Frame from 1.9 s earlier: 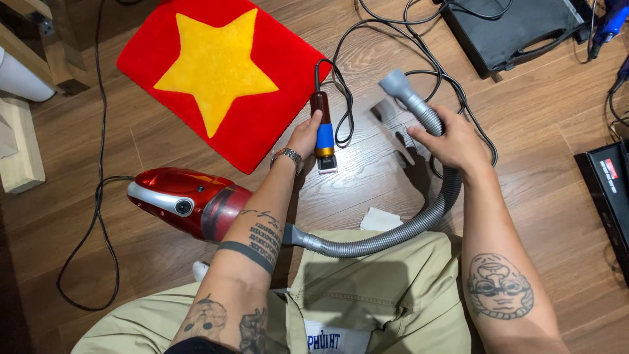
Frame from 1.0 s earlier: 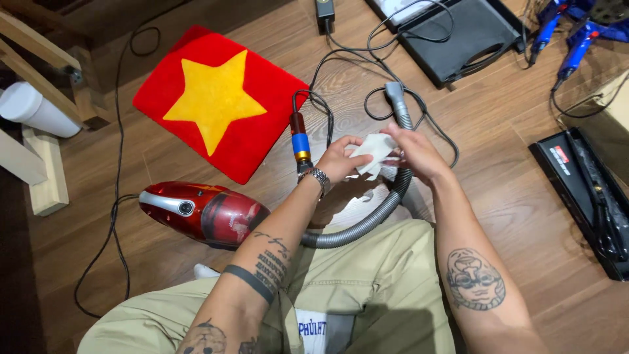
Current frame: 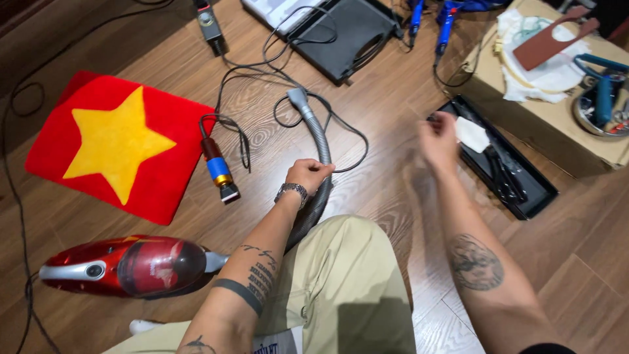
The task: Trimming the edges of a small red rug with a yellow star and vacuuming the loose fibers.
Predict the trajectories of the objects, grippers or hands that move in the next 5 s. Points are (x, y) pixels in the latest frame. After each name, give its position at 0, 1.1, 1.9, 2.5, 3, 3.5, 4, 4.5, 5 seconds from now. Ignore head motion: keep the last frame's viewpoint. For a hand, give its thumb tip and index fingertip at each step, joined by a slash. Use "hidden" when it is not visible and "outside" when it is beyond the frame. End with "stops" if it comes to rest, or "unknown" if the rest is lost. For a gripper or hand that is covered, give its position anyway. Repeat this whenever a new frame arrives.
red handheld vacuum with gray hose: (130, 266) (82, 283) (97, 274) (140, 279) (143, 287) (155, 271) (147, 270) (149, 274) (145, 275)
left hand: (335, 171)/(327, 173) (252, 157)/(249, 150) (192, 181)/(190, 185) (124, 271)/(119, 265) (122, 287)/(112, 270) (150, 277)/(120, 253) (160, 277)/(142, 257) (156, 283)/(141, 263) (152, 282)/(138, 267)
right hand: (421, 122)/(435, 114) (291, 140)/(291, 125) (316, 117)/(322, 99) (298, 150)/(312, 117) (333, 157)/(344, 126) (316, 181)/(319, 156) (306, 193)/(307, 171) (305, 199)/(305, 180) (296, 200)/(297, 179)

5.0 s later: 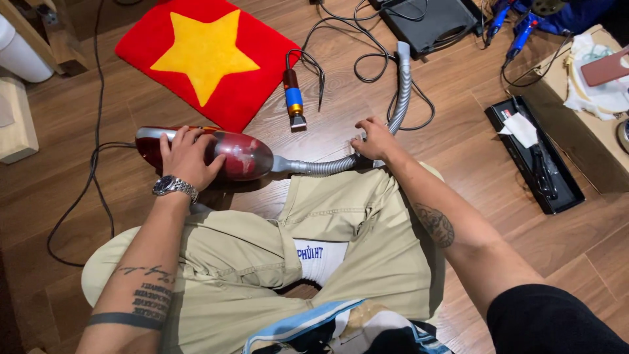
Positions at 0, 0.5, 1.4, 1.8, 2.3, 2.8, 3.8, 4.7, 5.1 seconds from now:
electric clipper with blue band: (294, 99) (294, 99) (294, 99) (294, 99) (294, 99) (294, 99) (294, 99) (294, 99) (294, 115)
red handheld vacuum with gray hose: (210, 155) (208, 155) (213, 159) (208, 164) (219, 168) (238, 171) (132, 192) (75, 204) (60, 213)
left hand: (223, 158)/(214, 143) (221, 154)/(211, 141) (238, 150)/(217, 132) (255, 151)/(247, 132) (263, 156)/(246, 147) (224, 146)/(202, 146) (99, 169)/(79, 169) (236, 106)/(235, 104) (263, 105)/(244, 92)
right hand: (352, 142)/(357, 127) (350, 142)/(354, 127) (351, 141)/(355, 126) (319, 136)/(321, 119) (301, 135)/(301, 121) (389, 152)/(404, 125) (262, 98)/(273, 87) (227, 145)/(218, 137) (292, 118)/(307, 111)

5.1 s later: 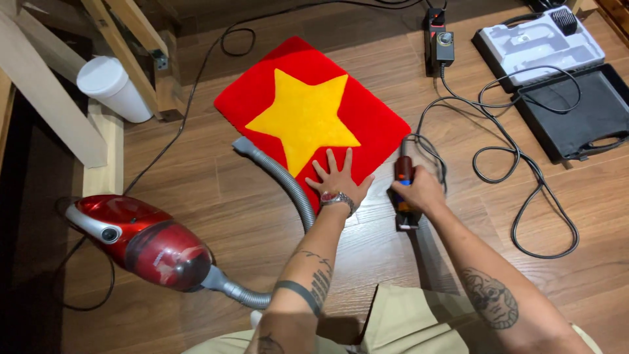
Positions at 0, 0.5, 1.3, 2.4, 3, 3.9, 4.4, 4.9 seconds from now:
red rug with yellow star: (310, 118) (358, 148) (348, 162) (343, 158) stops
electric clipper with blue band: (405, 192) (485, 187) (480, 193) (484, 174) (482, 153) (480, 150) stops
left hand: (370, 175)/(348, 152) (343, 241)/(347, 208) (376, 226)/(352, 190) (407, 172)/(411, 153) (412, 178)/(422, 167) (414, 180)/(425, 174) (414, 179)/(425, 169) (414, 177)/(424, 165)
right hand: (395, 186)/(412, 177) (468, 164)/(476, 164) (468, 169)/(467, 180) (482, 155)/(475, 168) (493, 141)/(482, 154) (490, 137)/(490, 143) (461, 150)/(480, 150) (458, 157)/(476, 154)

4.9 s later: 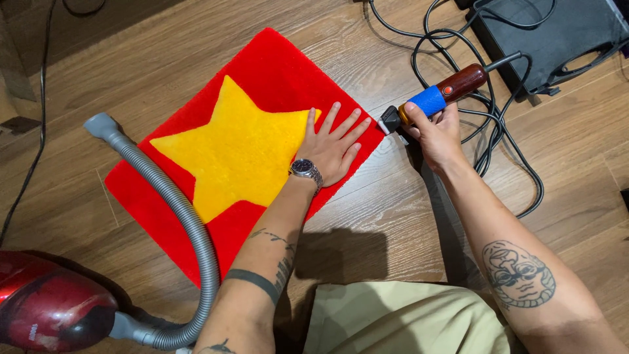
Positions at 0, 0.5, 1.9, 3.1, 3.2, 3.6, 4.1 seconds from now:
electric clipper with blue band: (432, 99) (430, 100) (424, 109) (421, 114) (416, 116) (429, 101) (418, 110)
right hand: (409, 107)/(432, 96) (408, 109)/(429, 98) (403, 118)/(425, 105) (397, 125)/(422, 111) (394, 126)/(422, 108) (400, 105)/(433, 93) (389, 116)/(422, 102)

